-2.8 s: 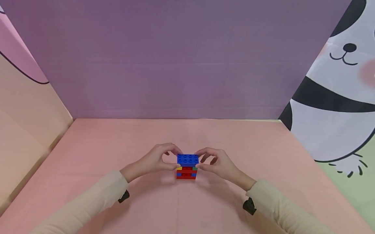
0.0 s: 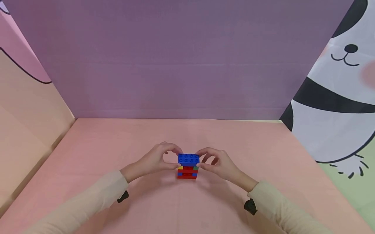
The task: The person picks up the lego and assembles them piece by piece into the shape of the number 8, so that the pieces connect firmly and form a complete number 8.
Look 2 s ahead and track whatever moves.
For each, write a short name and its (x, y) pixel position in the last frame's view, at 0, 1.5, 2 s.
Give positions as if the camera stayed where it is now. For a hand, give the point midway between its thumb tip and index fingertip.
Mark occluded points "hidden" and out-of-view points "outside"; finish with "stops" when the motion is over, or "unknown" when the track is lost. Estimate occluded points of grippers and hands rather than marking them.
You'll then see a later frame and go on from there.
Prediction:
multicolored lego figure eight: (188, 167) (187, 161) (188, 159)
left hand: (189, 159) (189, 147) (189, 144)
right hand: (204, 158) (202, 151) (202, 150)

